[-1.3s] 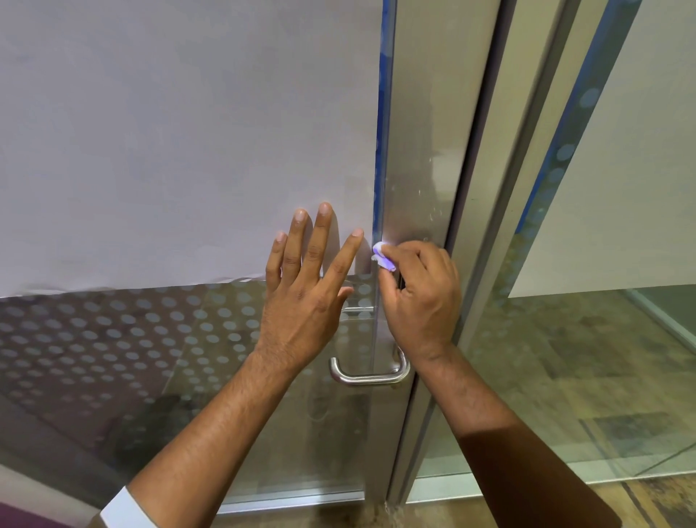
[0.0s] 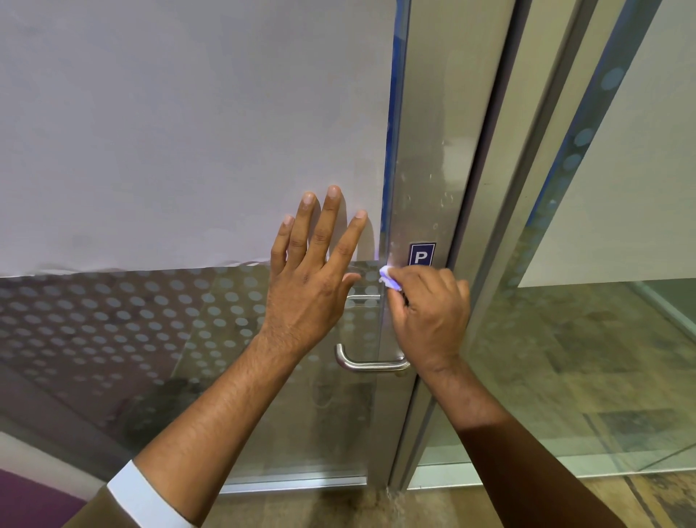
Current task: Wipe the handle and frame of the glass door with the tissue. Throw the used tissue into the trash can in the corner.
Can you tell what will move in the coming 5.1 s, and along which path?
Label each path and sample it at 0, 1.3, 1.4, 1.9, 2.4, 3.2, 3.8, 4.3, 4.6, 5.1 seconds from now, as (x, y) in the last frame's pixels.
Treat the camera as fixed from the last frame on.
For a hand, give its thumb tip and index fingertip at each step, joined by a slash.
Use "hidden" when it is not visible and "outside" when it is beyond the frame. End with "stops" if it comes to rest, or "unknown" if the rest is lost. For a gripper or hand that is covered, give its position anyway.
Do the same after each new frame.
crumpled white and purple tissue: (388, 278) (398, 256) (395, 272) (387, 323) (382, 303) (363, 281) (253, 372) (129, 482) outside outside
left hand: (349, 270)/(348, 207) (349, 267)/(348, 207) (349, 267)/(348, 206) (349, 266)/(349, 208) (350, 268)/(350, 208) (328, 302)/(315, 246) (237, 420)/(186, 375) outside outside outside
right hand: (394, 274)/(394, 269) (406, 256)/(407, 257) (403, 271)/(404, 271) (394, 321)/(397, 325) (390, 299)/(394, 307) (364, 284)/(365, 278) (251, 374)/(247, 368) (126, 491)/(120, 490) outside outside

